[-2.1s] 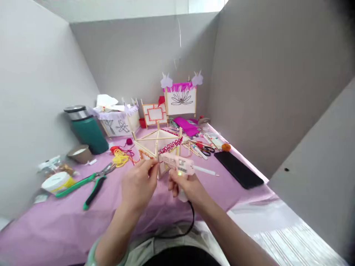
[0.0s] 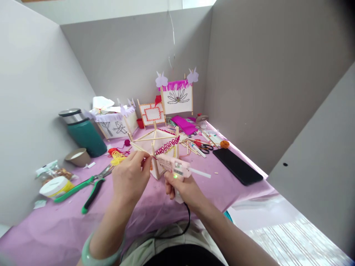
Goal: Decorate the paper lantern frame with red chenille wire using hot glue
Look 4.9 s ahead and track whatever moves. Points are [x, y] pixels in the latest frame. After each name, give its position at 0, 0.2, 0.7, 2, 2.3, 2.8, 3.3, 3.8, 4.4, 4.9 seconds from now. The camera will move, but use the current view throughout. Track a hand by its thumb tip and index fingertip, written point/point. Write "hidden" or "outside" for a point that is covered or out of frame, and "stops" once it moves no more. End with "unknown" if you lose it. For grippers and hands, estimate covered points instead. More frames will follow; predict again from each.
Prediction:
pink hot glue gun: [177, 168] [178, 167] [177, 168] [177, 170] [173, 175] [169, 181] [171, 175] stops
left hand: [149, 157]/[148, 159] [149, 158]/[148, 159] [149, 157]/[148, 159] [152, 147]/[150, 150] [152, 146]/[150, 150] [154, 146]/[151, 150] [153, 147]/[151, 151] [153, 152]/[150, 155] [152, 160]/[151, 161] [151, 160]/[151, 160]
right hand: [164, 171]/[166, 185] [164, 171]/[167, 186] [164, 172]/[166, 185] [163, 173]/[167, 191] [161, 178]/[164, 187] [161, 186]/[167, 189] [161, 181]/[166, 185] stops

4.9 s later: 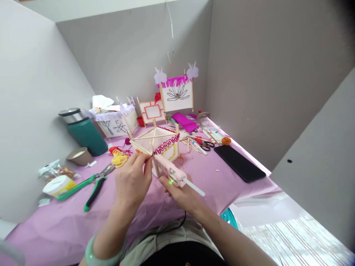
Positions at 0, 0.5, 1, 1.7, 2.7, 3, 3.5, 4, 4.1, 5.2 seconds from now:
dark red yarn strand: [153, 155] [152, 155] [152, 155] [153, 157] [154, 156] [154, 157] [154, 157] [154, 157] [154, 157] [154, 164]
left hand: [150, 159]/[151, 159] [150, 159]/[150, 159] [150, 159]/[150, 159] [152, 161]/[152, 161] [153, 160]/[153, 160] [155, 160]/[153, 162] [154, 160]/[150, 160] [152, 160]/[149, 156] [152, 160]/[149, 155] [156, 166]/[149, 164]
right hand: [161, 178]/[163, 183] [161, 178]/[164, 184] [161, 178]/[163, 183] [162, 180]/[166, 188] [162, 178]/[165, 187] [163, 179]/[166, 187] [164, 178]/[169, 189] [163, 180]/[167, 189] [162, 180]/[166, 188] [166, 180]/[169, 189]

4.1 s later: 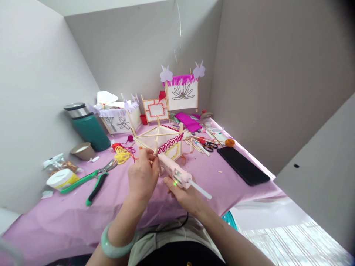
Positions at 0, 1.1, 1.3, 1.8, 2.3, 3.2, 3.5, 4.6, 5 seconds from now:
dark red yarn strand: [157, 155] [156, 163] [155, 176] [154, 177] [157, 174] [155, 171] [151, 157] [153, 142] [153, 141]
left hand: [155, 158]/[152, 153] [159, 165]/[152, 162] [159, 176]/[152, 171] [151, 173]/[151, 175] [153, 179]/[154, 180] [151, 172]/[152, 174] [146, 159]/[149, 159] [150, 141]/[151, 142] [151, 140]/[150, 140]

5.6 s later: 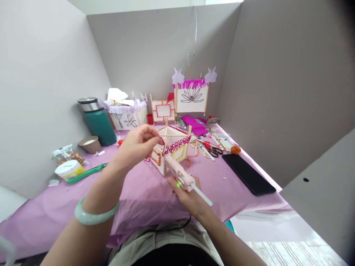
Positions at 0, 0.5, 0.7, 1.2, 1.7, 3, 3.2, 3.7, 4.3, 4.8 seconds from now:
pink hot glue gun: [180, 174] [180, 175] [180, 174] [179, 177] [184, 179] [192, 184] [202, 180] [210, 177] stops
dark red yarn strand: [163, 142] [162, 139] [162, 139] [162, 139] [162, 139] [158, 140] [154, 138] [147, 145] [144, 160] [147, 178]
left hand: [161, 141]/[159, 139] [160, 138]/[157, 135] [161, 136]/[158, 133] [160, 136]/[155, 133] [160, 136]/[156, 134] [157, 140]/[154, 137] [147, 142]/[151, 136] [143, 148]/[149, 138] [138, 162]/[138, 164] [140, 134]/[137, 128]
right hand: [170, 178]/[172, 188] [170, 179]/[174, 189] [170, 179]/[173, 188] [169, 181]/[173, 186] [172, 183]/[178, 189] [181, 188]/[185, 193] [189, 182]/[189, 190] [196, 179]/[194, 186] stops

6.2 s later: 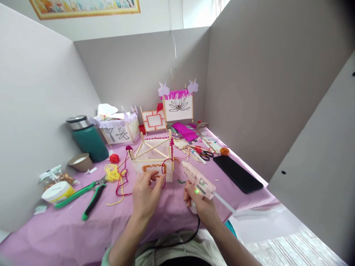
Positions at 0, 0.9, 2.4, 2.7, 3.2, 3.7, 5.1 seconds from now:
pink hot glue gun: [199, 183] [191, 180] [188, 179] [187, 179] [188, 179] [191, 182] [191, 183]
dark red yarn strand: [164, 168] [155, 160] [167, 146] [166, 150] [164, 155] [168, 171] [171, 174]
left hand: [163, 176]/[160, 174] [153, 168]/[152, 169] [163, 148]/[162, 149] [162, 152]/[162, 154] [161, 156]/[160, 158] [164, 174]/[163, 179] [171, 178]/[170, 186]
right hand: [186, 184]/[186, 196] [179, 181]/[179, 196] [176, 182]/[179, 198] [175, 181]/[178, 197] [174, 182]/[180, 198] [179, 183]/[182, 200] [178, 186]/[181, 199]

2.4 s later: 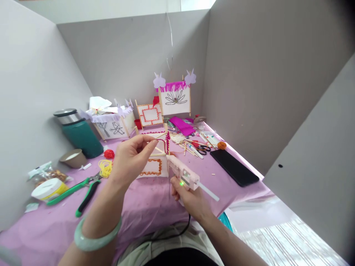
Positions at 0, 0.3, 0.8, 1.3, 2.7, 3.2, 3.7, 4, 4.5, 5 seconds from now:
pink hot glue gun: [184, 174] [183, 174] [184, 174] [188, 177] [186, 178] [187, 177] [187, 169] stops
dark red yarn strand: [161, 140] [160, 145] [158, 150] [163, 166] [167, 170] [165, 169] stops
left hand: [157, 142]/[157, 143] [156, 147]/[156, 149] [155, 151]/[155, 153] [159, 170]/[159, 174] [167, 173]/[166, 181] [163, 174]/[162, 183] stops
right hand: [171, 177]/[174, 193] [170, 176]/[174, 193] [170, 177]/[175, 194] [175, 178]/[178, 195] [173, 181]/[177, 194] [173, 181]/[176, 195] [178, 173]/[177, 186] [178, 172]/[177, 185] [178, 174]/[177, 186] [181, 172]/[179, 185]

